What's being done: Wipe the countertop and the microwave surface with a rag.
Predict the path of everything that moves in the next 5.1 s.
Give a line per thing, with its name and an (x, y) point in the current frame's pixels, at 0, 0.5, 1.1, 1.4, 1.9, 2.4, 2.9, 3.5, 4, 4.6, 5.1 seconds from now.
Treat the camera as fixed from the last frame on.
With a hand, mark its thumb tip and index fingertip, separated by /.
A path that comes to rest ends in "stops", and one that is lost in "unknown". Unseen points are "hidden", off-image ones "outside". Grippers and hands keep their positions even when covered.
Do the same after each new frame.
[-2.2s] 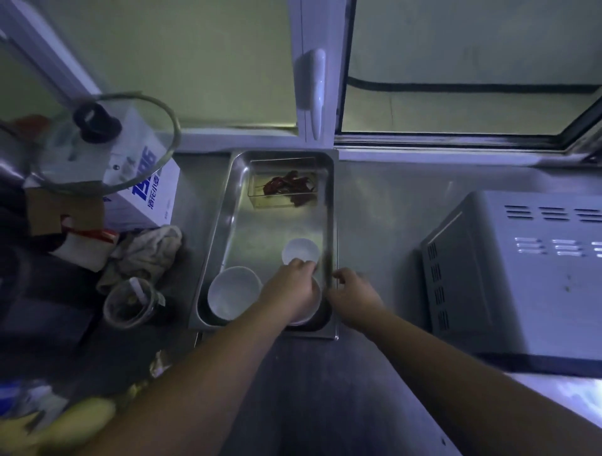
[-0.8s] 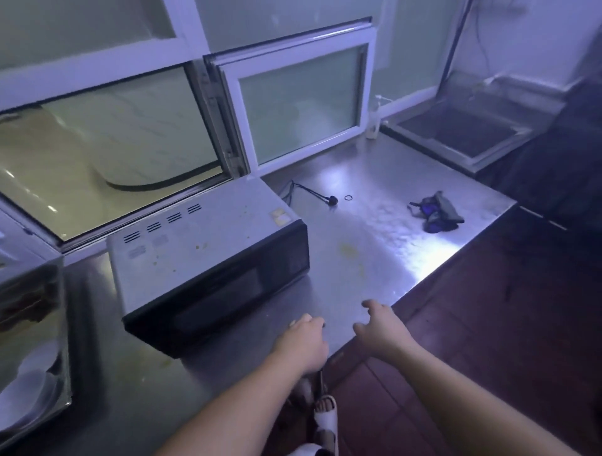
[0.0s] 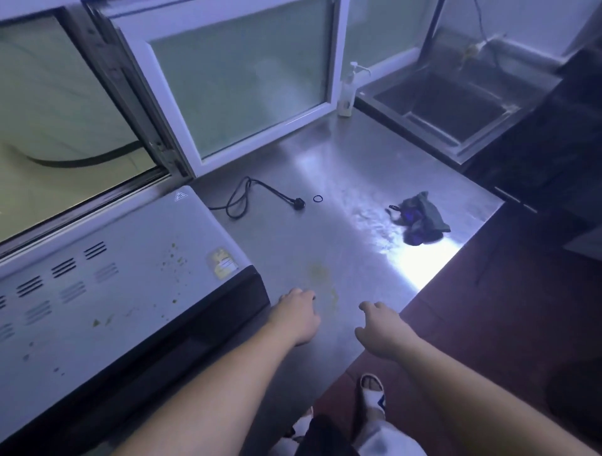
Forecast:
dark gray and purple rag: (421, 219) (421, 219) (417, 215) (408, 228) (356, 250) (289, 233) (263, 258) (260, 258) (287, 247) (325, 285) (333, 346)
left hand: (311, 309)/(312, 294) (355, 271)/(348, 263) (370, 266)/(368, 260) (366, 276)/(364, 269) (336, 293)/(333, 284) (302, 309)/(299, 302) (295, 308)/(294, 301) (302, 315)/(301, 312) (314, 310)/(313, 308) (318, 324)/(317, 314) (309, 363)/(309, 353)
right hand: (362, 326)/(363, 306) (403, 255)/(399, 245) (415, 216)/(417, 202) (408, 226)/(413, 220) (367, 245)/(353, 231) (295, 231)/(281, 218) (272, 264)/(255, 264) (268, 262)/(247, 256) (296, 244)/(278, 241) (338, 286)/(318, 281) (348, 349)/(323, 338)

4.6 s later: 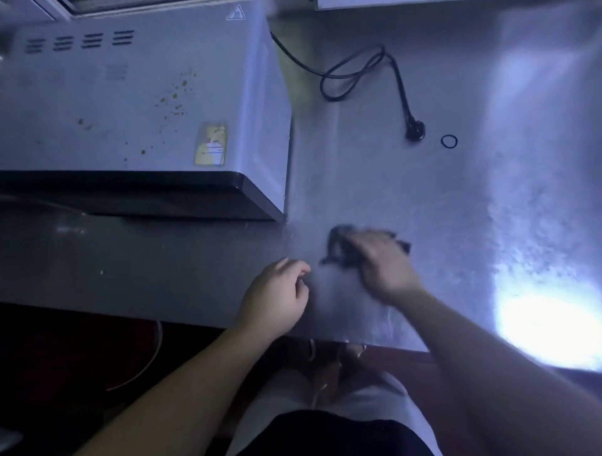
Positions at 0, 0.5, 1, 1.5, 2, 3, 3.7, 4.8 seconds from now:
dark gray and purple rag: (357, 247) (308, 308) (287, 273) (345, 285) (264, 275) (244, 265) (238, 285) (90, 290)
left hand: (296, 283)/(306, 273) (260, 305)/(269, 297) (180, 319)/(192, 308) (168, 328)/(180, 317) (179, 316)/(192, 303) (85, 285)/(93, 279) (84, 292)/(93, 286) (19, 281)/(29, 274)
right hand: (367, 262)/(352, 238) (314, 325)/(303, 294) (285, 291)/(293, 253) (336, 290)/(351, 268) (266, 291)/(270, 262) (240, 270)/(262, 249) (237, 294)/(258, 275) (91, 305)/(93, 275)

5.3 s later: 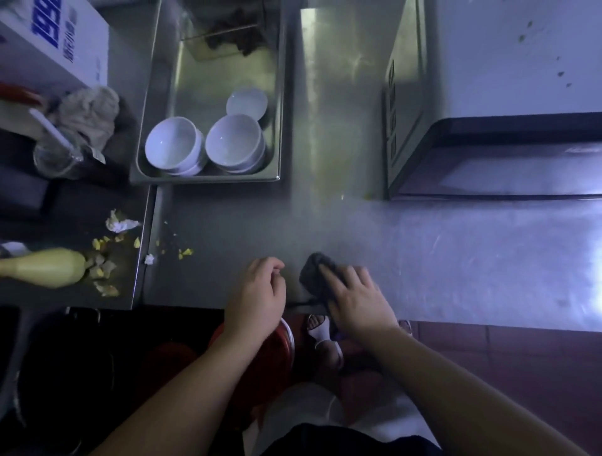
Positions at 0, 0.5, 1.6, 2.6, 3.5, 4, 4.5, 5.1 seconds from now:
dark gray and purple rag: (325, 280) (331, 192) (325, 168) (326, 306) (342, 318) (428, 309) outside outside
left hand: (274, 275)/(280, 269) (259, 270)/(268, 266) (260, 236)/(267, 234) (256, 259)/(261, 253) (265, 287)/(271, 280) (344, 267)/(353, 257) (549, 249)/(545, 231) outside
right hand: (329, 300)/(324, 265) (333, 202)/(350, 173) (328, 183)/(321, 159) (322, 327)/(306, 301) (344, 335)/(327, 309) (442, 322)/(427, 283) outside outside

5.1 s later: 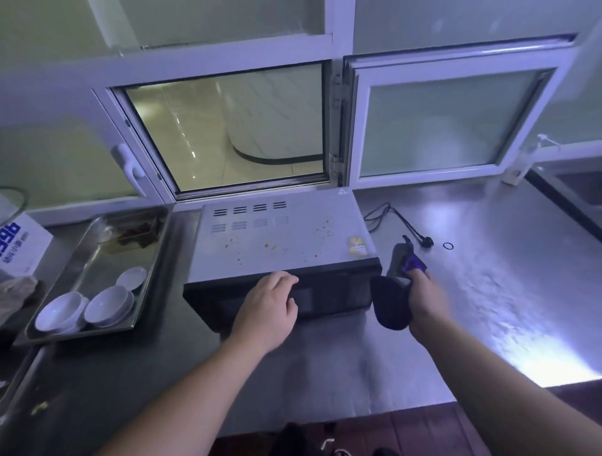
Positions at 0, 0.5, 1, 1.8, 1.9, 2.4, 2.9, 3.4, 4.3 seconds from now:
dark gray and purple rag: (397, 287) (358, 243) (351, 232) (333, 209) (331, 219) (325, 263) (306, 235) (291, 201) (278, 267)
left hand: (288, 300)/(293, 281) (283, 290)/(288, 263) (292, 301)/(287, 270) (292, 298)/(287, 270) (292, 298)/(287, 269) (290, 298)/(286, 271) (280, 301)/(280, 275) (280, 302)/(280, 275) (221, 308)/(225, 282)
right hand: (407, 277)/(399, 275) (359, 253)/(364, 234) (347, 226)/(353, 214) (330, 204)/(330, 194) (328, 218)/(327, 208) (326, 272)/(324, 255) (303, 234)/(305, 224) (286, 195)/(288, 188) (281, 276)/(280, 258)

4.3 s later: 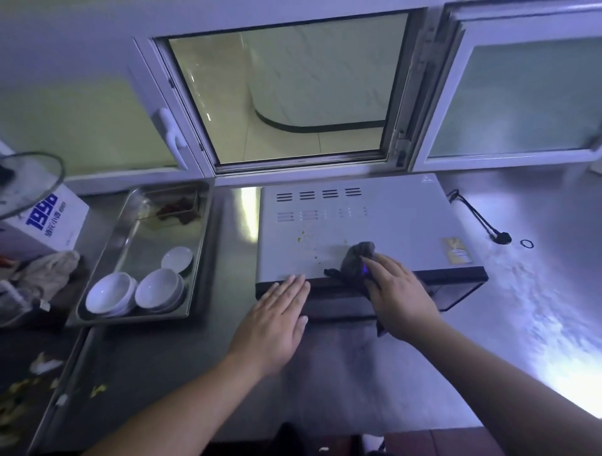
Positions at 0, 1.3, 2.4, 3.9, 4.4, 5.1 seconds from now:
dark gray and purple rag: (365, 270) (320, 224) (291, 211) (307, 266) (445, 245) (339, 231)
left hand: (302, 314)/(303, 283) (301, 310)/(300, 283) (275, 316)/(277, 290) (278, 328)/(286, 304) (323, 305)/(323, 274) (308, 318)/(309, 285)
right hand: (370, 281)/(366, 259) (318, 227)/(315, 210) (286, 208)/(289, 194) (308, 277)/(310, 260) (445, 249)/(449, 235) (335, 235)/(336, 214)

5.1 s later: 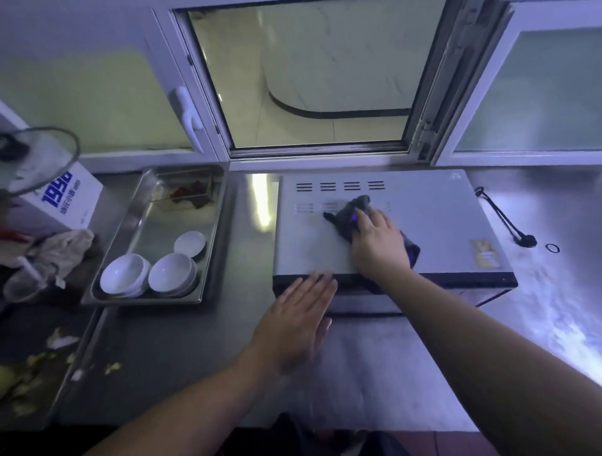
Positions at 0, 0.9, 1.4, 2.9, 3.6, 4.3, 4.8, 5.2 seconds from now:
dark gray and purple rag: (361, 226) (358, 213) (463, 193) (448, 177) (466, 240) (435, 348) (452, 391) (455, 380)
left hand: (326, 314)/(329, 281) (331, 282)/(331, 254) (358, 269)/(353, 243) (355, 271)/(354, 243) (357, 272)/(352, 247) (363, 269)/(368, 242) (437, 273)/(452, 252) (441, 273)/(461, 255)
right hand: (357, 230)/(359, 208) (355, 218)/(354, 200) (460, 188)/(469, 178) (444, 169)/(446, 159) (466, 244)/(468, 229) (462, 330)/(457, 323) (488, 396)/(476, 386) (486, 384)/(472, 375)

